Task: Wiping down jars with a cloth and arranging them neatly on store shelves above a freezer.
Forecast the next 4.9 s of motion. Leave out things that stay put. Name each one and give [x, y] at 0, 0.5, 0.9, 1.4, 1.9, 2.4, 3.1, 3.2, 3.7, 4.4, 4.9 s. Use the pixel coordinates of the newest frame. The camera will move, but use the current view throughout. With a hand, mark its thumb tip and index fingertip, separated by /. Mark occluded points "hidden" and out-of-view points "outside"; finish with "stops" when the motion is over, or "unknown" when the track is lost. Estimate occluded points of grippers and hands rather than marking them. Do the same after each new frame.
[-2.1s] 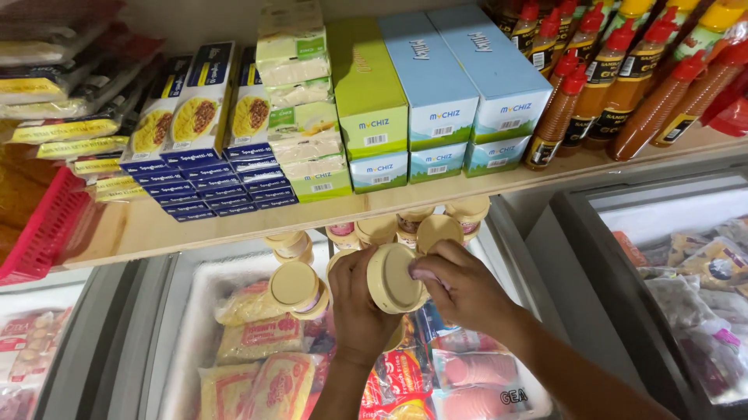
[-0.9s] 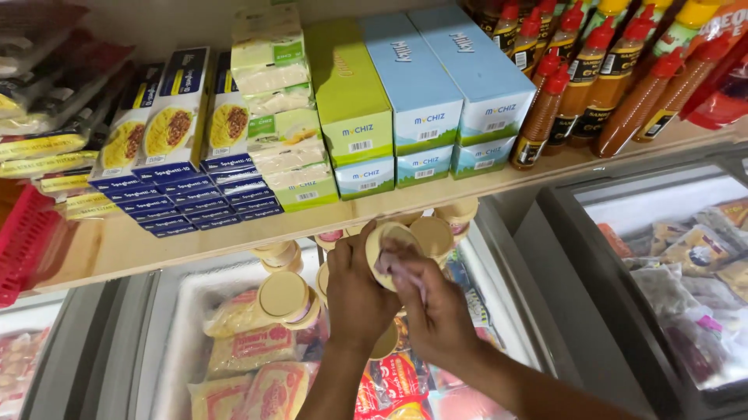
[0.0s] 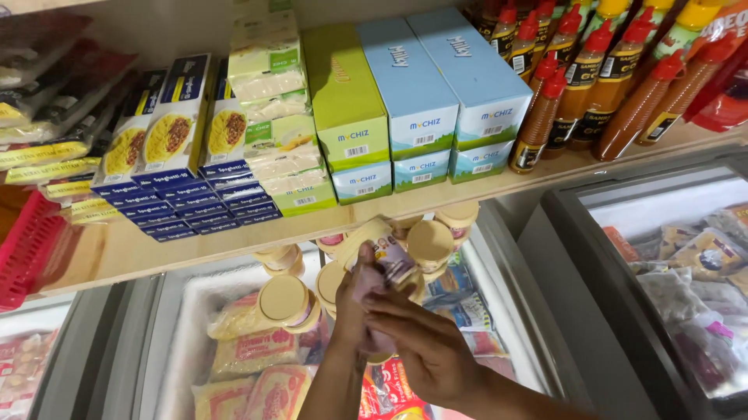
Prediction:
pink cloth: [372, 297] [462, 264] [490, 273] [613, 12] outside outside outside outside outside outside outside
small cream-lidded tub with purple label: [383, 253] [400, 247] [435, 194] outside outside outside outside outside outside outside outside
left hand: [368, 260]/[377, 259] [385, 239]/[401, 233] [430, 207]/[410, 186] outside outside outside outside outside outside outside outside
right hand: [400, 327]/[374, 316] [477, 264]/[469, 239] [500, 269]/[490, 249] outside outside [534, 34]/outside [525, 47]/outside [524, 48]/outside [525, 48]/outside [532, 44]/outside [532, 43]/outside

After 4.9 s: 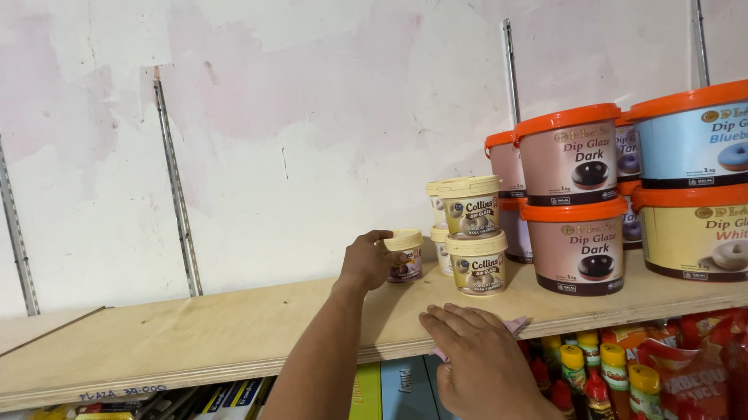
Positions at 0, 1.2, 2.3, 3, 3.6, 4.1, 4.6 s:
pink cloth: [514, 327] [490, 353] outside outside outside outside outside
left hand: [404, 259]/[389, 238] [414, 346]/[409, 325] outside outside outside outside outside
right hand: [453, 366]/[425, 313] [445, 378]/[429, 355] outside outside outside outside outside

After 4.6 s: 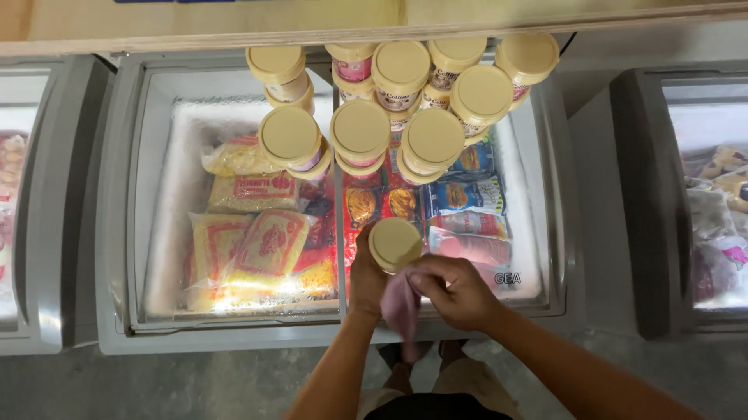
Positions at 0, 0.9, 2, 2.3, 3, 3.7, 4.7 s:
pink cloth: [401, 306] [426, 243] [453, 231] [442, 266] [538, 174] hidden hidden
small cream-lidded tub with purple label: [395, 245] [411, 234] [410, 209] [423, 197] [538, 180] hidden hidden
left hand: [411, 257]/[385, 222] [439, 259]/[408, 202] [447, 216]/[425, 197] [461, 215]/[398, 182] [533, 223]/[522, 130] unknown
right hand: [417, 282]/[407, 277] [423, 252]/[421, 228] [459, 247]/[459, 220] [453, 231]/[438, 213] [543, 214]/[531, 180] unknown

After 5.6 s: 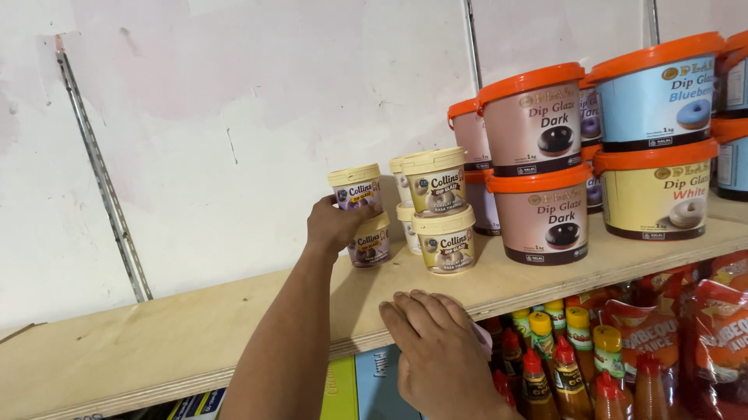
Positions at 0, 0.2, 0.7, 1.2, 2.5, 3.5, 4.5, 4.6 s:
pink cloth: [483, 338] [482, 338] [484, 338] [483, 340] [484, 339] outside outside outside
left hand: [375, 207]/[353, 207] [378, 213]/[360, 217] [377, 214]/[361, 216] [377, 216]/[363, 217] [378, 214]/[355, 213] outside outside outside
right hand: [410, 352]/[389, 304] [410, 352]/[389, 305] [412, 350]/[391, 306] [412, 352]/[391, 308] [416, 349]/[390, 309] outside outside outside

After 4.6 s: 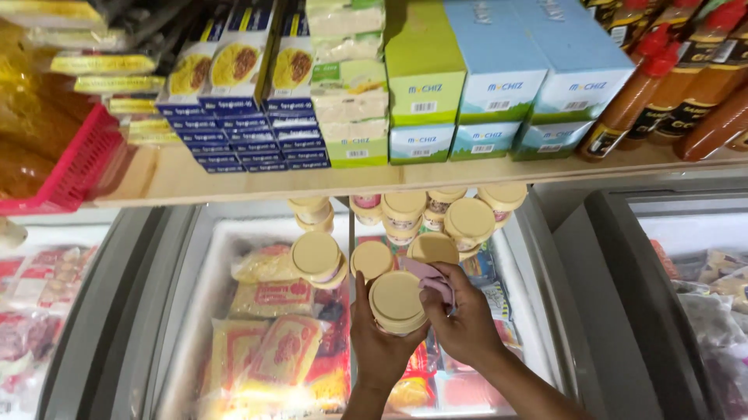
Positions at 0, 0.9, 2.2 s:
pink cloth: [431, 281] [417, 318] [425, 283]
small cream-lidded tub: [399, 302] [395, 326] [421, 318]
left hand: [429, 319]/[356, 272] [415, 346]/[367, 293] [451, 334]/[392, 275]
right hand: [426, 294]/[428, 265] [435, 334]/[418, 326] [434, 322]/[421, 291]

